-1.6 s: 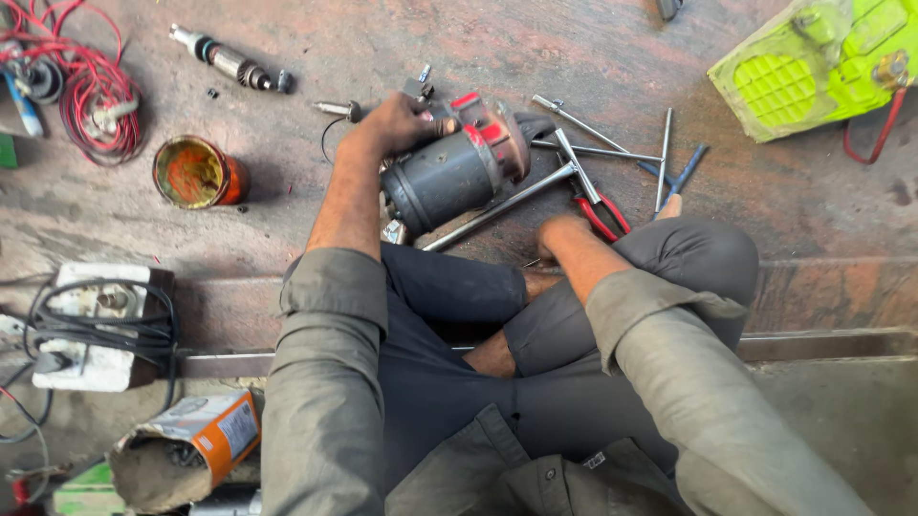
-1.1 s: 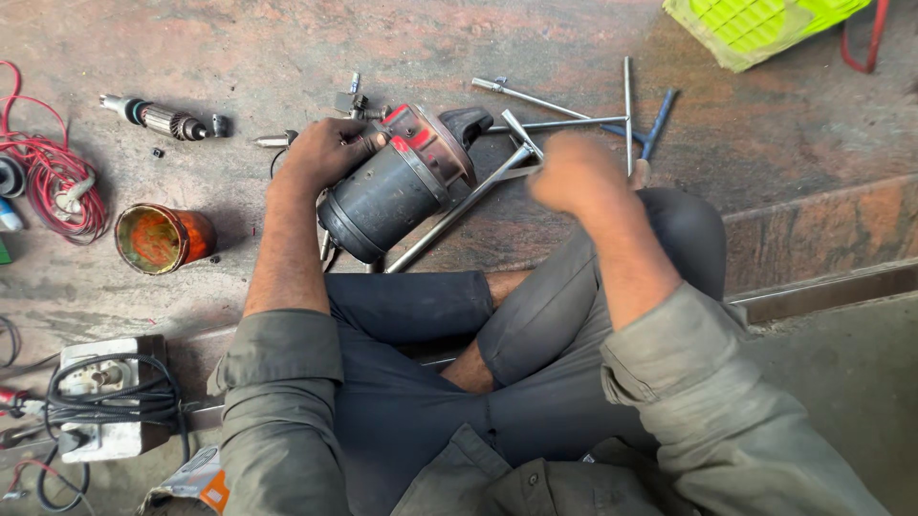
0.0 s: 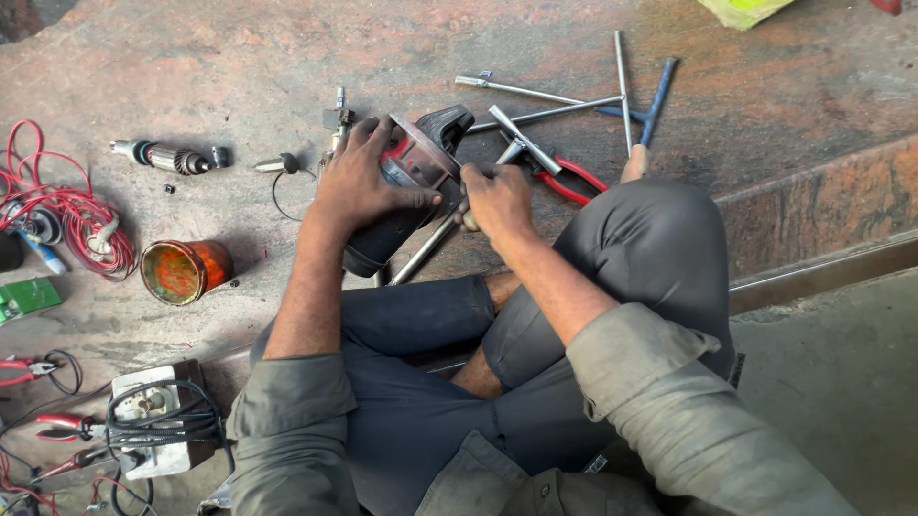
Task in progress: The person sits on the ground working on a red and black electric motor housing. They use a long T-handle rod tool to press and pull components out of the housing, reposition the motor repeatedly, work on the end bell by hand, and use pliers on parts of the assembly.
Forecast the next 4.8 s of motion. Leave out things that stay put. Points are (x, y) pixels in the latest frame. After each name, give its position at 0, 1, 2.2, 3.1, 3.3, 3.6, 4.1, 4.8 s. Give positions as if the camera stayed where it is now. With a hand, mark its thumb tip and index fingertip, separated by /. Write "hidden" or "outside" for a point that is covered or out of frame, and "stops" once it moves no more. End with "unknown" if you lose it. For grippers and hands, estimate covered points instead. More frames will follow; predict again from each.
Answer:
red and black starter motor: (399, 186) (399, 188) (400, 188) (399, 189) (400, 188) (401, 189) (404, 197) (390, 204)
small screwdriver with olive handle: (468, 214) (471, 213) (467, 213) (490, 214) (482, 224) (472, 238) (456, 258) (456, 258)
long-nose pliers with red and black handles: (564, 175) (564, 175) (564, 175) (564, 175) (564, 175) (564, 175) (583, 185) (572, 128)
left hand: (436, 207)/(379, 115) (433, 204)/(380, 116) (436, 208)/(384, 114) (435, 209)/(384, 117) (438, 209)/(384, 116) (438, 207)/(385, 115) (418, 244)/(430, 147) (411, 235)/(415, 170)
right hand: (466, 166)/(462, 195) (463, 162)/(467, 171) (459, 168)/(463, 160) (484, 179)/(491, 182) (487, 194)/(496, 188) (485, 235)/(485, 222) (541, 163)/(567, 134) (600, 140)/(621, 122)

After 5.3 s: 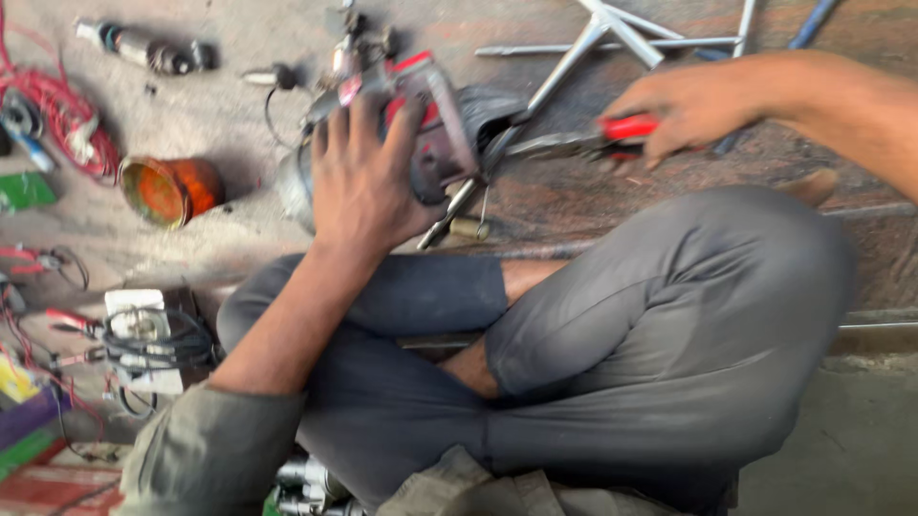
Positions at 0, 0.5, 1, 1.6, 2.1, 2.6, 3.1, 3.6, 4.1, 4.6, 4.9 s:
long-nose pliers with red and black handles: (602, 139) (578, 134) (573, 135) (612, 168) (594, 166) (589, 151) (583, 150) (587, 157) (788, 135) (601, 148) (588, 146)
right hand: (650, 166)/(612, 148) (609, 166)/(584, 147) (615, 152)/(604, 169) (667, 199)/(645, 162) (658, 203)/(621, 162) (638, 175)/(610, 167) (647, 174)/(613, 161) (642, 184)/(605, 153) (769, 179)/(731, 140) (654, 169)/(630, 147) (620, 179)/(606, 154)

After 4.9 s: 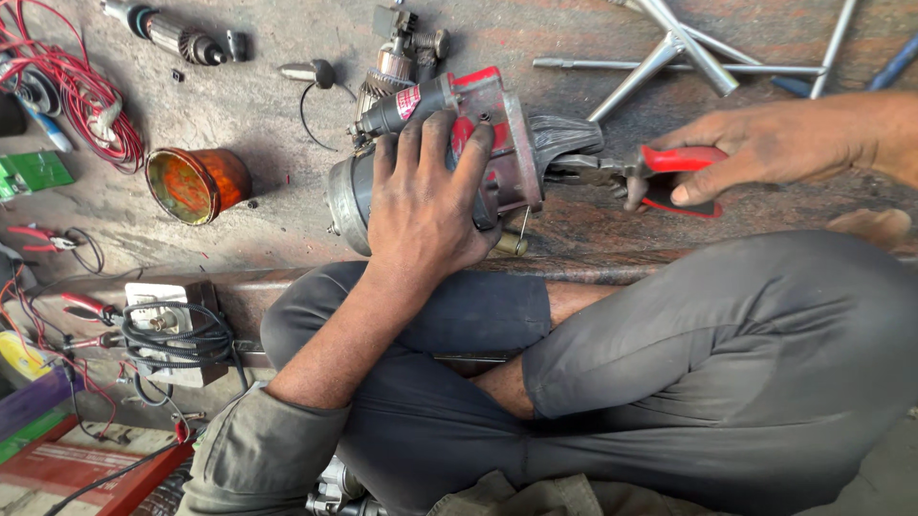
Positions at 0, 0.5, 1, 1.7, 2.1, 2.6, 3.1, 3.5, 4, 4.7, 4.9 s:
red and black starter motor: (452, 162) (450, 162) (453, 164) (452, 168) (455, 157) (493, 152) (506, 122) (508, 125) (436, 132) (254, 188) (251, 193)
long-nose pliers with red and black handles: (645, 171) (644, 172) (646, 178) (657, 189) (803, 148) (566, 299) (566, 299) (566, 299) (566, 299) hidden hidden
left hand: (488, 203)/(480, 124) (484, 206)/(482, 124) (485, 212)/(483, 125) (483, 209)/(485, 129) (484, 214)/(487, 127) (519, 172)/(520, 84) (495, 135)/(476, 87) (487, 123)/(459, 87) (403, 157)/(368, 91) (251, 195)/(209, 193) (246, 201)/(210, 195)
right hand: (673, 205)/(654, 174) (679, 204)/(664, 199) (699, 210)/(665, 186) (731, 201)/(690, 153) (844, 173)/(829, 110) (599, 12)/outside (564, 65)/(576, 57) (579, 50)/(583, 41) (454, 175)/outside (282, 189)/(186, 79) (257, 196)/(183, 93)

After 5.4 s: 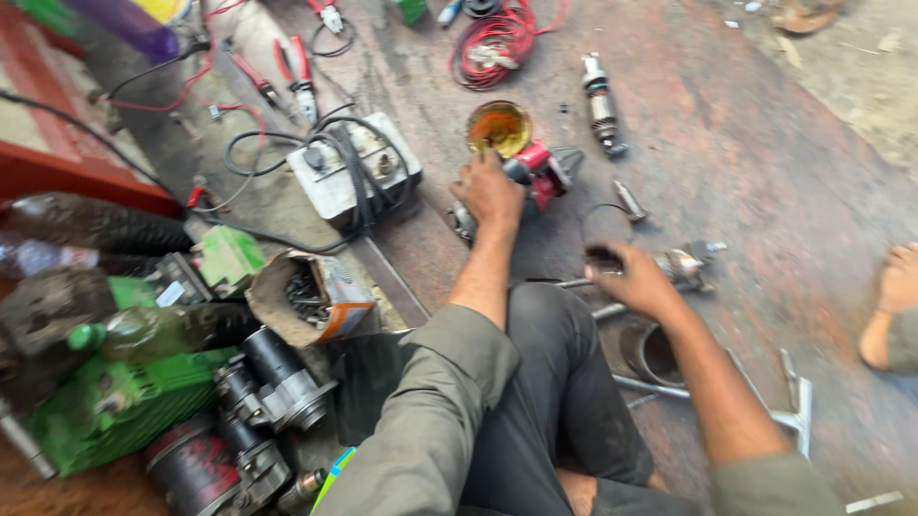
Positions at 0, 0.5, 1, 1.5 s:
left hand: (504, 176)/(496, 153) (529, 178)/(498, 143) (549, 294)/(541, 282) (544, 345)/(530, 299)
right hand: (582, 272)/(584, 242) (651, 446)/(664, 401) (652, 408)/(663, 371) (644, 418)/(649, 399)

